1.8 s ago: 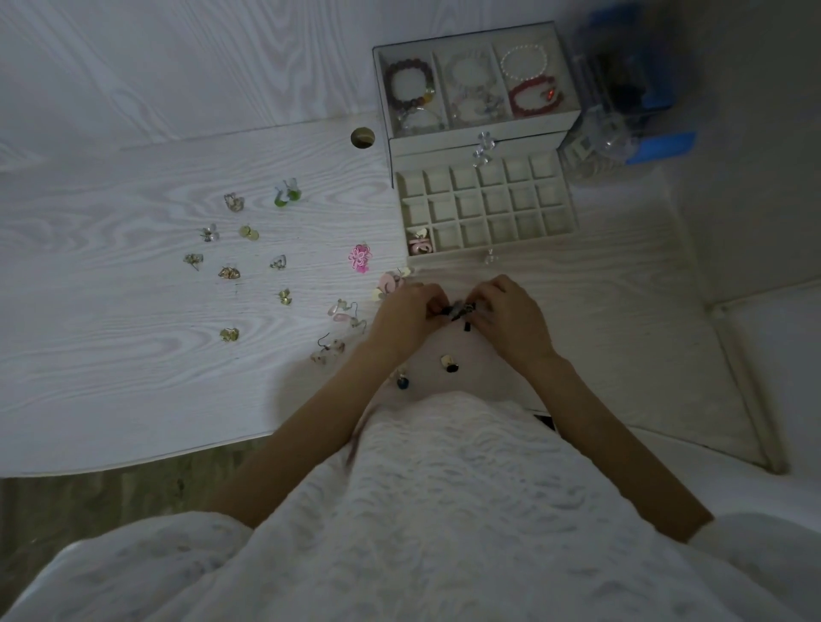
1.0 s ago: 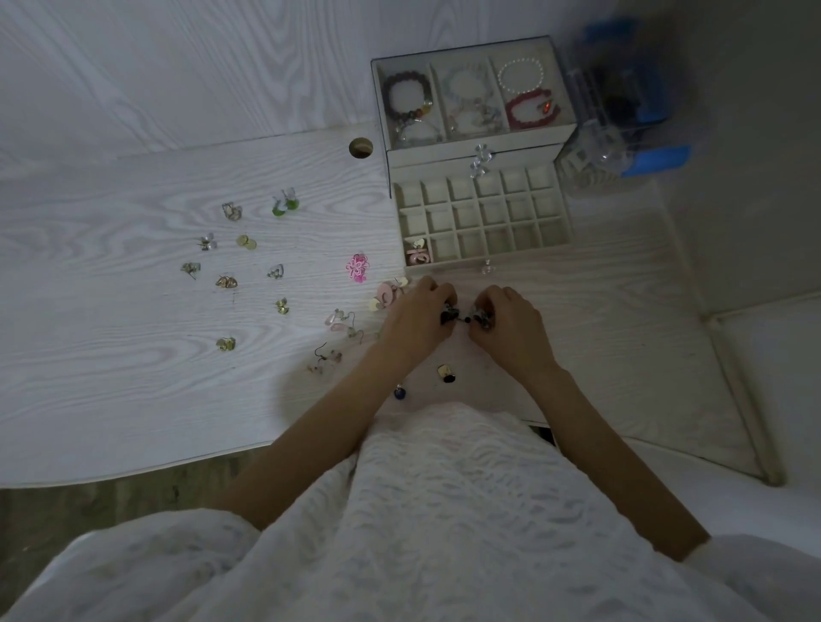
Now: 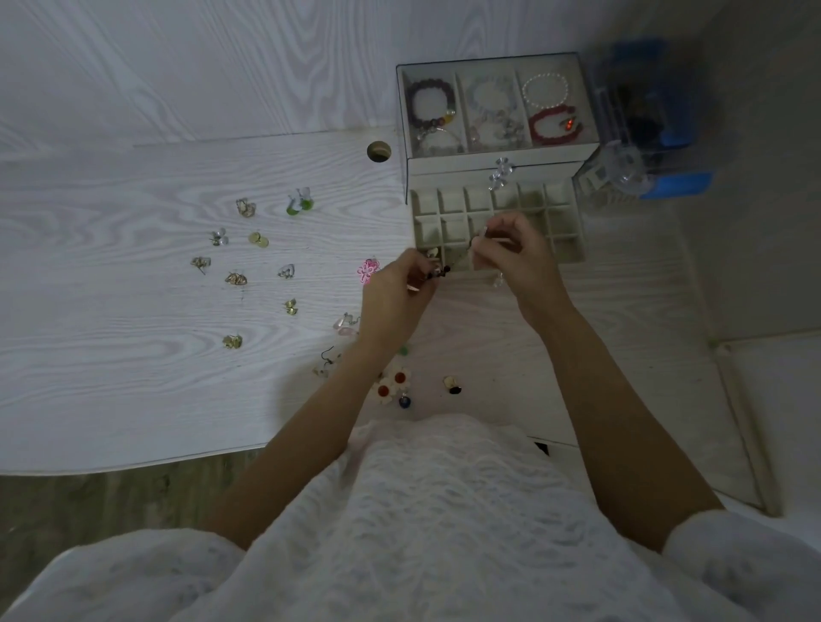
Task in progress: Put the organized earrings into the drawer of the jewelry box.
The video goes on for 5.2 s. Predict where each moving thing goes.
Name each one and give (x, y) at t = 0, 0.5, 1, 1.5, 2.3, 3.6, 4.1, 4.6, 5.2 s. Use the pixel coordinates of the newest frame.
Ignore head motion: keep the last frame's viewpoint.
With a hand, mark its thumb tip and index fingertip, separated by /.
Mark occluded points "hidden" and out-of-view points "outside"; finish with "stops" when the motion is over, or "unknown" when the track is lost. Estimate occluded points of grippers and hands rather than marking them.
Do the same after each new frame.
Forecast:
black bow earring: (440, 269) (447, 249) (446, 248) (454, 255) stops
black bow earring: (476, 250) (464, 252) (454, 258) stops
green leaf earring: hidden (396, 343) (396, 343) (396, 343) (396, 343) (393, 333) (451, 262) (486, 251) (484, 254)
green leaf earring: (404, 349) (404, 349) (404, 349) (404, 349) (404, 349) (491, 264) (493, 258) hidden hidden
left hand: (433, 279)/(425, 275) (444, 253)/(438, 249) (442, 252)/(440, 245) (453, 259)/(455, 241) (415, 285)/(423, 275) (395, 337)/(403, 323) (448, 267)/(459, 256) (469, 255)/(488, 238) (466, 263)/(472, 255)
right hand: (475, 243)/(483, 233) (470, 243)/(476, 235) (459, 250)/(463, 245) (474, 265)/(466, 252) (455, 290)/(447, 276) (481, 270)/(491, 249) (494, 264)/(493, 247) (507, 276)/(503, 254) (493, 253)/(496, 253)

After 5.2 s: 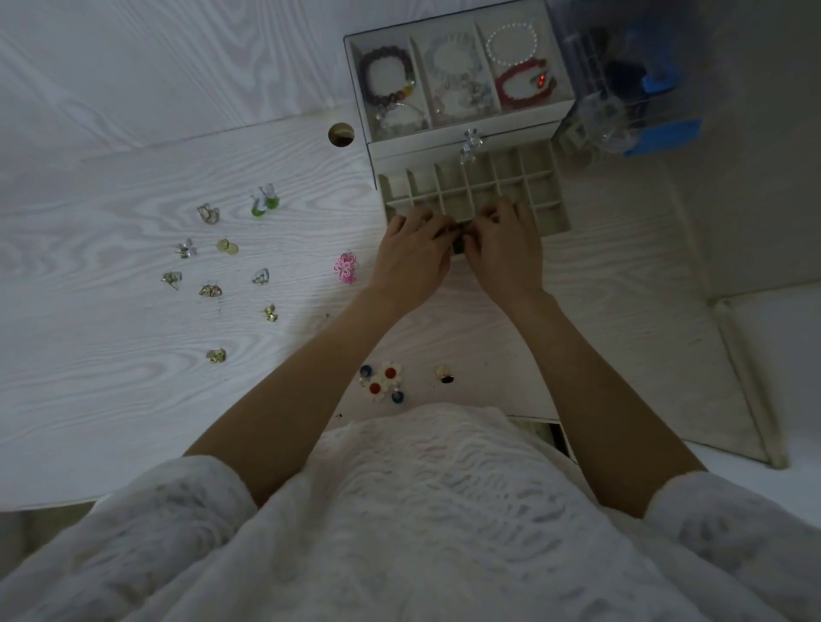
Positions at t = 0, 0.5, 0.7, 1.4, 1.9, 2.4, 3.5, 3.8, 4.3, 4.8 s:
white flower earring with blue bead: (372, 383) (372, 383) (372, 383) (371, 365) (370, 297) (400, 209) (402, 218) stops
white flower earring with blue bead: (393, 380) (393, 380) (393, 380) (414, 336) (397, 211) hidden hidden (407, 226) stops
pale pink hoop earring: hidden hidden (374, 302) (374, 302) (374, 302) (374, 302) (374, 302) (379, 276) (388, 232) (397, 187)
pale pink hoop earring: (385, 294) (385, 294) (385, 294) (385, 294) (385, 294) (385, 294) (385, 294) (396, 281) (416, 257) (439, 231)
left hand: (444, 249)/(451, 238) (381, 324)/(390, 306) (381, 400)/(378, 356) (380, 374)/(375, 356) (371, 303)/(367, 287) (391, 218)/(392, 201) (391, 230)/(383, 206) (374, 289)/(368, 264) (375, 304)/(366, 289) (395, 201)/(400, 172)
right hand: (473, 234)/(476, 233) (426, 356)/(424, 333) (397, 400)/(388, 352) (406, 346)/(400, 325) (389, 218)/(390, 201) (420, 230)/(414, 213) (425, 226)/(421, 193) (401, 278)/(387, 262) (398, 309)/(395, 298) (423, 231)/(423, 216)

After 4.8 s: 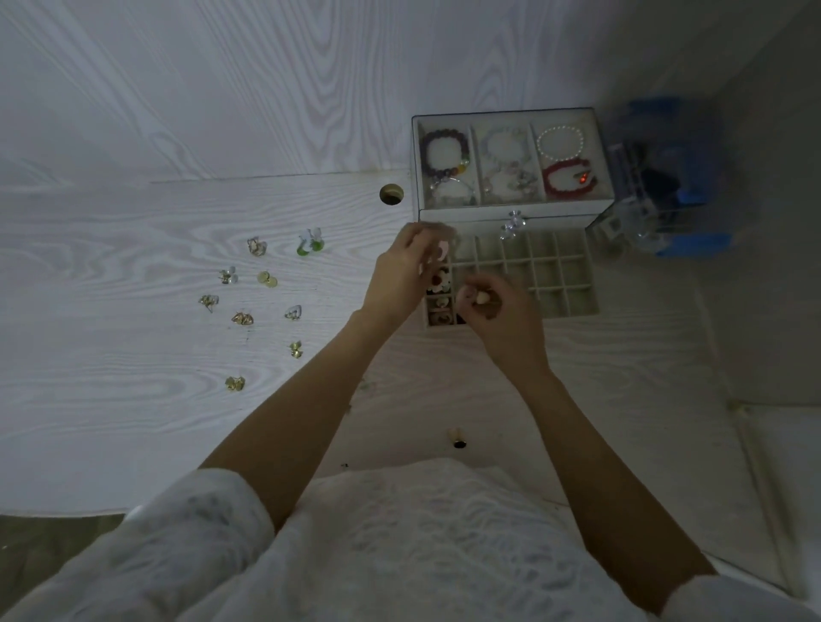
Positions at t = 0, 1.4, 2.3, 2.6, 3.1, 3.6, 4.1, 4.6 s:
pale pink hoop earring: (475, 298) (437, 252) stops
clear silver dangle earring: (353, 368) (353, 368) (363, 364) (363, 364) (366, 353) (398, 329) (430, 304) (462, 279)
clear silver dangle earring: (361, 377) (361, 377) (390, 371) (395, 371) (464, 271) (465, 275) (465, 279) (466, 282)
left hand: (435, 262)/(445, 237) (354, 308)/(362, 298) (355, 368)/(355, 360) (356, 369)/(351, 360) (367, 354)/(369, 347) (452, 276)/(457, 269) (430, 289)/(435, 284) (368, 331)/(362, 299)
right hand: (460, 295)/(462, 281) (424, 311)/(413, 303) (393, 373)/(389, 361) (402, 369)/(397, 370) (462, 267)/(461, 265) (483, 284)/(470, 269) (483, 288)/(474, 274) (384, 313)/(371, 281)

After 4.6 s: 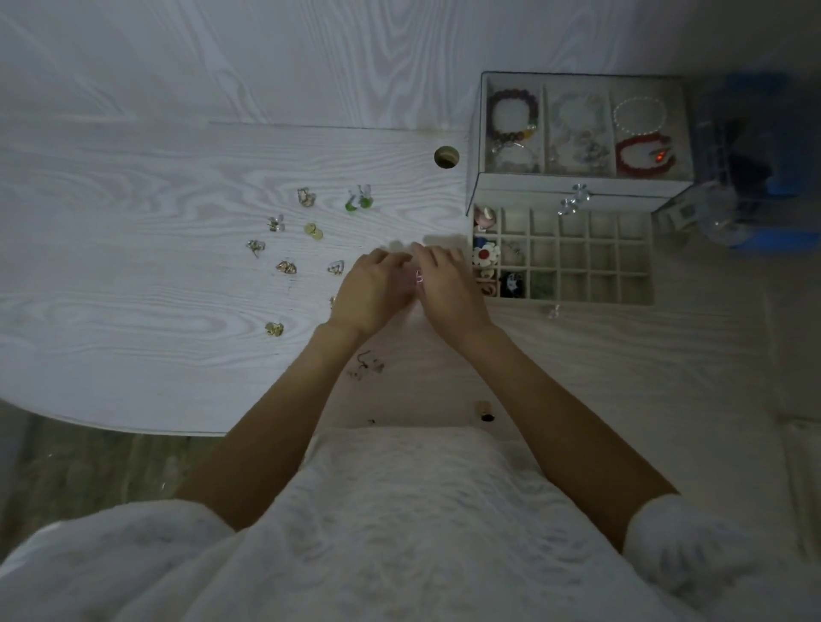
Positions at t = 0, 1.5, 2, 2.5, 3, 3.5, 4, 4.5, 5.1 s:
bright pink earring: (417, 276) (450, 253) (515, 229) (513, 225) stops
pearl hook earring: (355, 368) (355, 368) (355, 368) (355, 368) (355, 368) (355, 368) (371, 363) (388, 331) (539, 243)
pearl hook earring: (373, 364) (373, 364) (373, 364) (373, 364) (373, 364) (373, 364) (417, 353) (536, 282) hidden
left hand: (407, 294)/(405, 261) (446, 250)/(447, 248) (514, 216)/(518, 208) (490, 240)/(496, 241) (395, 271)/(407, 263) (348, 384)/(361, 347) (364, 362)/(369, 354) (394, 326)/(391, 323) (526, 250)/(529, 243)
right hand: (426, 277)/(416, 244) (520, 218)/(514, 214) (536, 244)/(528, 233) (522, 234)/(516, 222) (496, 274)/(488, 259) (369, 383)/(368, 346) (428, 353)/(428, 350) (530, 284)/(530, 275) (555, 263)/(554, 247)

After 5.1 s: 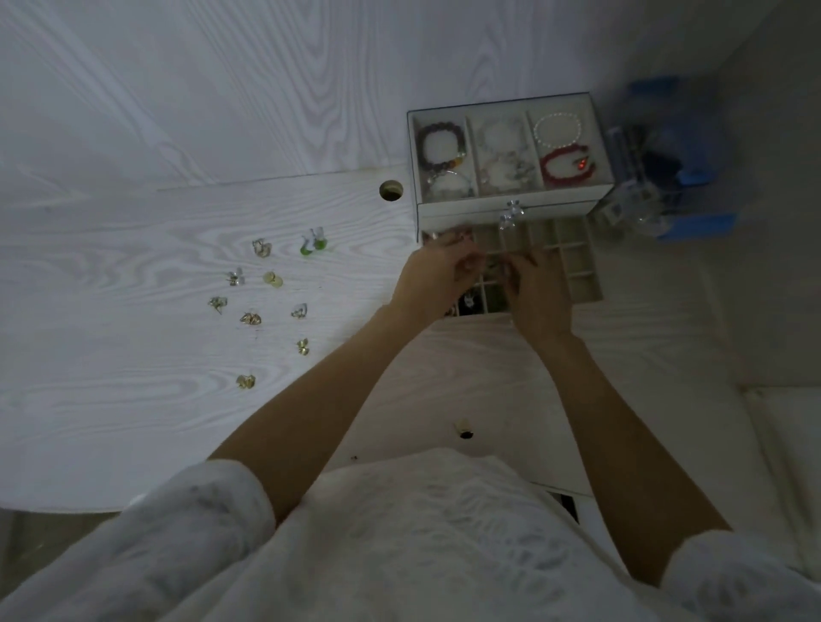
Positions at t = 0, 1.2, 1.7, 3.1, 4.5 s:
green and blue earring pair: (313, 241) (313, 241) (319, 246) hidden (487, 238)
left hand: (476, 268)/(478, 261) (297, 261)/(289, 241) (306, 257)/(311, 249) (470, 257)/(480, 237) (258, 392)/(244, 366)
right hand: (508, 275)/(505, 259) (351, 262)/(339, 236) (330, 246)/(323, 234) (508, 247)/(514, 235) (307, 356)/(296, 333)

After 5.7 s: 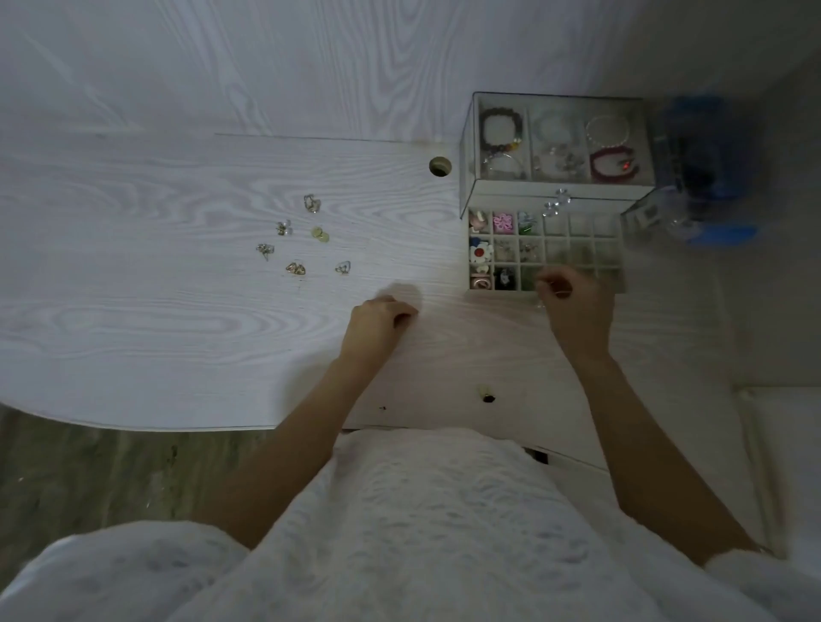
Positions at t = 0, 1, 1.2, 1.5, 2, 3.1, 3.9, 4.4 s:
round gold stud pair: (412, 314) (558, 245) (557, 247) (555, 250) (553, 254) (553, 254) hidden hidden
black and cream stud pair: (488, 395) (488, 395) (488, 395) (488, 395) (488, 395) (507, 360) (569, 219) (558, 223)
left hand: (408, 316)/(412, 312) (555, 249)/(560, 245) (555, 247)/(562, 243) (561, 265)/(567, 257) (473, 303)/(477, 296) (475, 291)/(474, 289) (474, 292)/(472, 289) (425, 290)/(428, 278)
right hand: (540, 282)/(537, 277) (580, 308)/(571, 284) (580, 309)/(573, 283) (574, 312)/(569, 288) (490, 397)/(484, 379) (502, 364)/(503, 360) (565, 225)/(569, 228) (498, 270)/(483, 267)

